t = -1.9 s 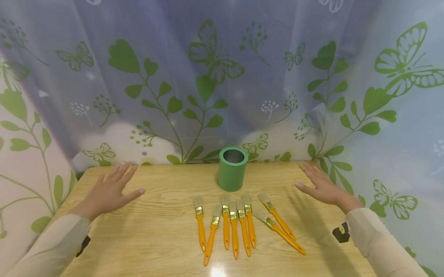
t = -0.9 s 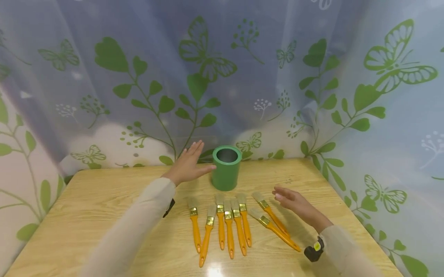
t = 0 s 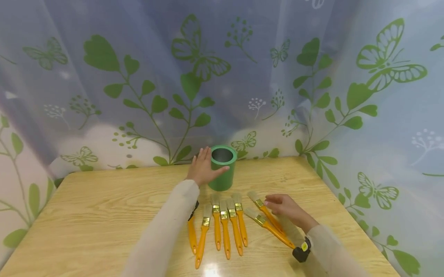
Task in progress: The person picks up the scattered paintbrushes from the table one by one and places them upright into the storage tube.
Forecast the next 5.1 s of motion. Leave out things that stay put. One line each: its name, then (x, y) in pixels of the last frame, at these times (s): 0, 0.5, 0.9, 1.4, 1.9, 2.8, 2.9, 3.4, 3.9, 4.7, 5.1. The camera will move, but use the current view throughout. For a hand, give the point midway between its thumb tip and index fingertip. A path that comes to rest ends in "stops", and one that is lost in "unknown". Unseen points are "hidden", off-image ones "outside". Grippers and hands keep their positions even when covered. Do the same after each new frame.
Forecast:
green cylindrical storage tube: (222, 168) (223, 169) (222, 169) (219, 169) (207, 171) (181, 175) (178, 177) (166, 183) (157, 193) (160, 212) (162, 218)
orange-handled paintbrush: (267, 212) (267, 212) (266, 212) (267, 213) (266, 212) (268, 207) (268, 206) (266, 205) (265, 204) (261, 199) (257, 197)
right hand: (263, 197) (261, 201) (261, 203) (262, 204) (261, 205) (263, 202) (263, 201) (261, 199) (259, 198) (256, 190) (252, 189)

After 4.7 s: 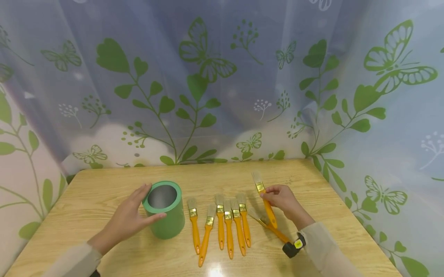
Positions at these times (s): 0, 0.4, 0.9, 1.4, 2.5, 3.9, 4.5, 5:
orange-handled paintbrush: (265, 200) (261, 198) (247, 194) (230, 186) (192, 180) (172, 204) stops
right hand: (260, 191) (256, 189) (244, 186) (230, 179) (195, 174) (194, 183) (219, 185) (243, 190)

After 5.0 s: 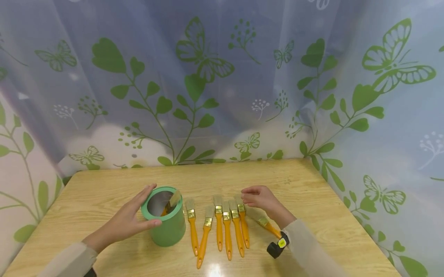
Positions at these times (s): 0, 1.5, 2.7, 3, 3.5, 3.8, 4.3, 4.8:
orange-handled paintbrush: (271, 228) (270, 230) (234, 206) (228, 198) (213, 183) (196, 185) (179, 196) (169, 205)
right hand: (241, 190) (258, 218) (242, 192) (236, 186) (222, 173) (208, 173) (187, 184) (180, 192)

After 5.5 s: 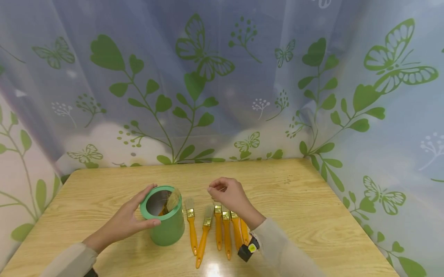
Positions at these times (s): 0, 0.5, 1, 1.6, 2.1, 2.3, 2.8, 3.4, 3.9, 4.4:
orange-handled paintbrush: (243, 224) (243, 224) (243, 224) (242, 219) (243, 219) (244, 220) (241, 209) (225, 187) (209, 162) (178, 166)
right hand: (209, 186) (231, 188) (243, 197) (240, 208) (242, 209) (243, 209) (241, 194) (228, 174) (212, 157) (185, 161)

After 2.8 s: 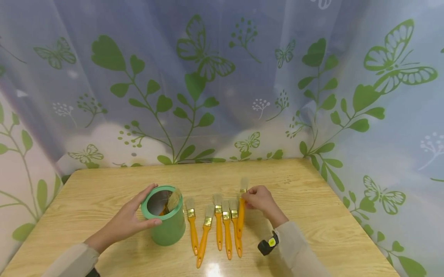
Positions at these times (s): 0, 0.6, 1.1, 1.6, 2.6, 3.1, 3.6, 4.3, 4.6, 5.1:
orange-handled paintbrush: (242, 209) (226, 186) (210, 161) (179, 166) (165, 199) stops
right hand: (242, 194) (229, 174) (213, 157) (186, 161) (184, 175) (208, 178) (228, 193) (233, 208) (235, 211) (238, 204)

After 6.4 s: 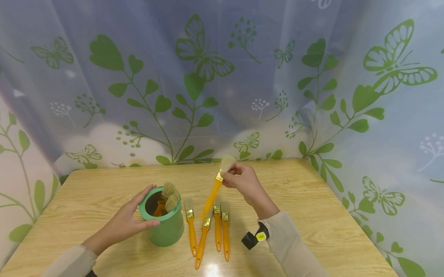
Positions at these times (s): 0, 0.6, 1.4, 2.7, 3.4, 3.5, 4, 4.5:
orange-handled paintbrush: (216, 186) (188, 178) (165, 191) (159, 205) stops
right hand: (222, 172) (199, 163) (173, 179) (215, 189) (225, 210) (225, 212) (226, 214) (227, 205)

